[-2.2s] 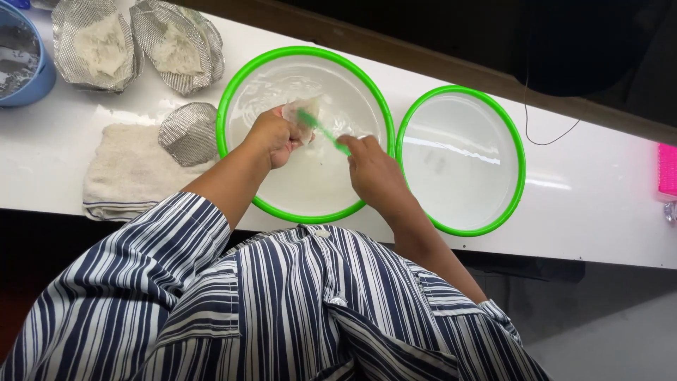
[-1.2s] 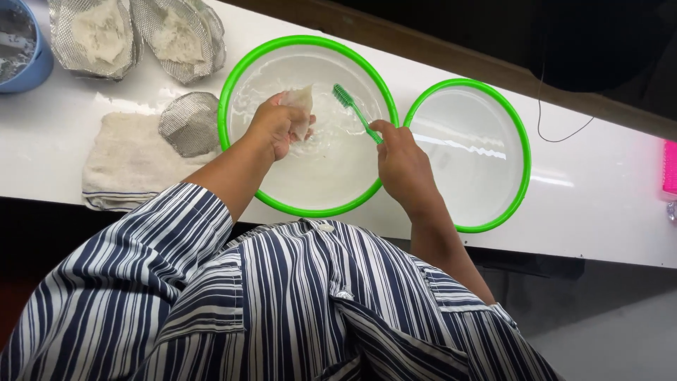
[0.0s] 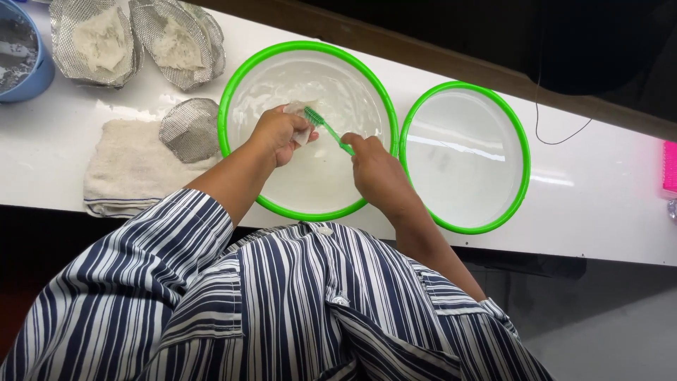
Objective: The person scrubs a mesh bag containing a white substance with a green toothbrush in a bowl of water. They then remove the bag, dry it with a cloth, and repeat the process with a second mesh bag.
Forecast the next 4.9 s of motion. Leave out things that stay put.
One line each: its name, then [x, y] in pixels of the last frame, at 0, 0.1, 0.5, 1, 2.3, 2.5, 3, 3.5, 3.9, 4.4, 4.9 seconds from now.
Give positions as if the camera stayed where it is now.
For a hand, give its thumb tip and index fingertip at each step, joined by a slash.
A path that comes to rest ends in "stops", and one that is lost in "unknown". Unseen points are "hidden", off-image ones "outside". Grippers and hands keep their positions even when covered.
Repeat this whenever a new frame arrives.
green toothbrush: [334, 134] [341, 125] [345, 123] [334, 129] [368, 111] [353, 115] [337, 127] [339, 125] [332, 133] [339, 112] [338, 114]
translucent white mesh-like piece: [301, 120] [302, 119] [303, 120] [304, 123] [311, 122] [315, 122] [312, 125] [310, 125] [308, 129] [303, 126] [304, 123]
left hand: [308, 124]/[298, 108] [309, 126]/[298, 109] [311, 127]/[301, 108] [310, 117]/[307, 105] [300, 113]/[308, 100] [304, 120]/[314, 100] [302, 122]/[313, 107] [300, 122]/[312, 110] [299, 125]/[308, 114] [298, 121]/[304, 112] [296, 120]/[296, 116]
right hand: [359, 156]/[346, 140] [362, 150]/[352, 133] [365, 147]/[355, 130] [356, 154]/[345, 138] [387, 150]/[381, 126] [374, 155]/[364, 130] [360, 155]/[349, 136] [366, 152]/[354, 136] [362, 158]/[348, 142] [364, 146]/[354, 125] [361, 150]/[350, 128]

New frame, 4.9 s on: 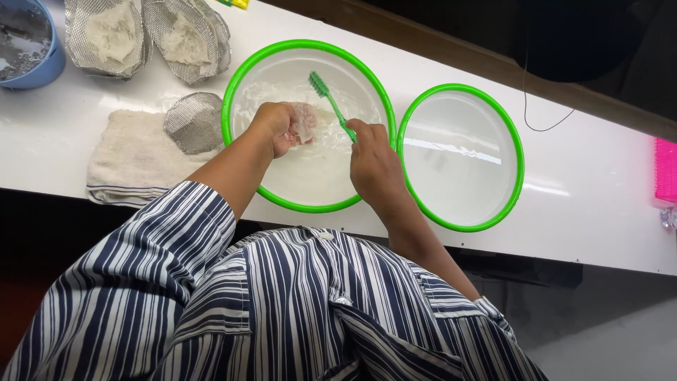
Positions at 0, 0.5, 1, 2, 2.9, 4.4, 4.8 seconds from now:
green toothbrush: [337, 111] [322, 128] [331, 122] [327, 139] [336, 126] [351, 103] [348, 131]
left hand: [297, 119]/[297, 114] [297, 117]/[297, 112] [296, 117]/[300, 111] [302, 130]/[304, 99] [306, 127]/[302, 103] [307, 124]/[298, 107] [307, 127]/[308, 99]
right hand: [358, 146]/[348, 125] [346, 153]/[335, 137] [354, 149]/[343, 131] [353, 161]/[340, 145] [359, 153]/[349, 135] [372, 137]/[364, 115] [368, 160]/[357, 144]

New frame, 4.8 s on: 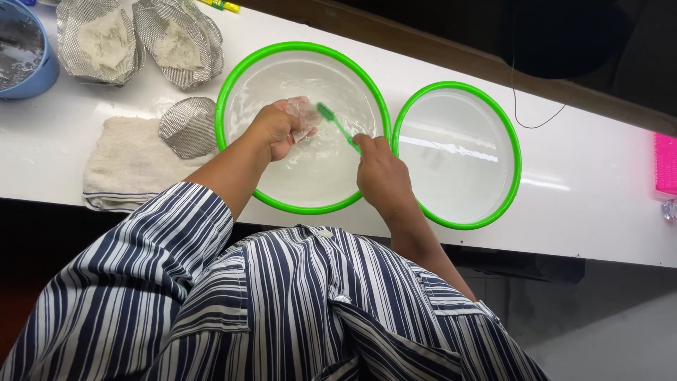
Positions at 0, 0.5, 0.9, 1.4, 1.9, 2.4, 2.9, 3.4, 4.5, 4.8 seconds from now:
green toothbrush: [345, 132] [335, 130] [336, 125] [317, 131] [323, 125] [332, 111] [319, 129] [335, 105] [399, 123] [495, 158]
translucent white mesh-like piece: [303, 115] [299, 112] [299, 109] [299, 108] [293, 112] [298, 119] [289, 116] [295, 120] [324, 110] [435, 130]
left hand: [304, 129]/[305, 101] [301, 129]/[301, 97] [296, 123]/[299, 89] [293, 127]/[297, 92] [290, 126]/[278, 99] [295, 127]/[291, 102] [293, 114]/[290, 102] [293, 110]/[289, 98] [318, 100]/[321, 104] [433, 117]/[436, 122]
right hand: [366, 161]/[354, 145] [360, 154]/[349, 139] [360, 153]/[349, 136] [342, 153]/[330, 140] [347, 148]/[337, 133] [355, 144]/[347, 123] [343, 155]/[332, 139] [357, 141]/[348, 120] [416, 169]/[412, 140] [490, 198]/[504, 177]

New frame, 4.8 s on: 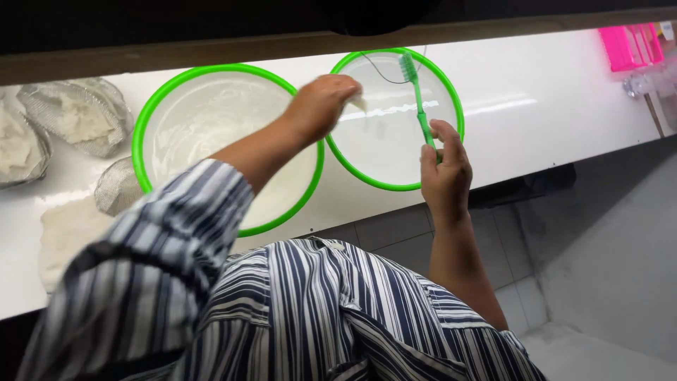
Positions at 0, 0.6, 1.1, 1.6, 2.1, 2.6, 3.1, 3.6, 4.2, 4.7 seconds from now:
green toothbrush: [420, 108] [396, 138] [396, 134] [390, 141] [397, 143] [389, 148] [400, 130] [394, 137] [391, 133] [397, 124]
translucent white mesh-like piece: [358, 102] [381, 119] [373, 120] [377, 116] [370, 117] [378, 115] [378, 123] stops
left hand: [349, 90]/[356, 93] [380, 107]/[370, 108] [358, 92]/[380, 105] [346, 87]/[377, 99] [340, 90]/[368, 104] [348, 85]/[376, 99] [379, 121]/[376, 109] [377, 117]/[376, 107] [378, 113]/[374, 103] [378, 116]/[373, 109]
right hand: [431, 148]/[435, 123] [410, 172]/[404, 153] [413, 170]/[407, 149] [408, 173]/[399, 154] [414, 176]/[407, 156] [408, 178]/[399, 160] [414, 164]/[408, 144] [412, 170]/[404, 150] [408, 167]/[400, 146] [411, 154]/[404, 136]

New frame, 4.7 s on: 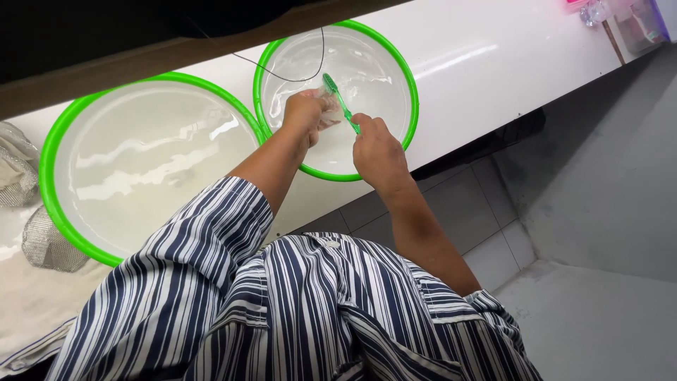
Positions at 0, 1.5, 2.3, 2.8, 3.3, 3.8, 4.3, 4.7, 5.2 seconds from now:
green toothbrush: [345, 108] [354, 101] [351, 104] [341, 116] [345, 107] [354, 116] [358, 125] [393, 153] [326, 194]
translucent white mesh-like piece: [328, 106] [327, 101] [328, 103] [326, 108] [325, 103] [318, 97] [317, 94] [333, 85] [238, 77]
left hand: [327, 100]/[322, 93] [326, 99]/[323, 90] [326, 101]/[322, 94] [324, 101]/[319, 92] [324, 96]/[315, 89] [312, 93]/[311, 77] [306, 87]/[306, 74] [309, 84]/[336, 79] [236, 85]/[229, 54]
right hand: [366, 139]/[355, 120] [374, 136]/[366, 112] [369, 139]/[361, 114] [362, 147]/[352, 127] [369, 138]/[358, 119] [374, 153]/[365, 131] [378, 159]/[370, 137] [412, 192]/[407, 173] [352, 214]/[345, 206]

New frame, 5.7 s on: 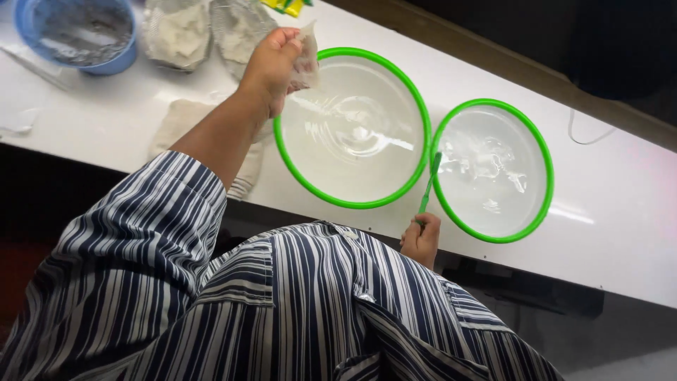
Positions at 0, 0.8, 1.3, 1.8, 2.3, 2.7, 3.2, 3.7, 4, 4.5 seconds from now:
green toothbrush: [427, 190] [387, 223] stops
translucent white mesh-like piece: [306, 57] [221, 121] [212, 146] [197, 152] [200, 147] [203, 142] [206, 137] [215, 146] [237, 136] [243, 162]
white cloth with dark stripes: [209, 148] [209, 148] [203, 148] [180, 148] [201, 151] [200, 148] [193, 145] [202, 145] [198, 142] [176, 123]
small metal mesh mold: [250, 105] [250, 105] [250, 105] [250, 105] [250, 105] [250, 105] [250, 105] [250, 105] [250, 105] [266, 77]
left hand: [295, 43]/[306, 35] [211, 128]/[213, 115] [172, 142]/[170, 131] [174, 148]/[175, 134] [200, 156]/[199, 150] [196, 154]/[197, 150] [186, 149]/[184, 137] [198, 138]/[200, 139] [213, 131]/[215, 132] [277, 108]/[286, 89]
right hand: [417, 225]/[416, 220] [334, 219]/[334, 211] [258, 139]/[264, 123] [212, 153]/[222, 137] [211, 156]/[215, 149] [208, 159]/[214, 151] [218, 155]/[220, 144] [224, 145]/[233, 133] [282, 138]/[254, 128] [276, 147]/[254, 150]

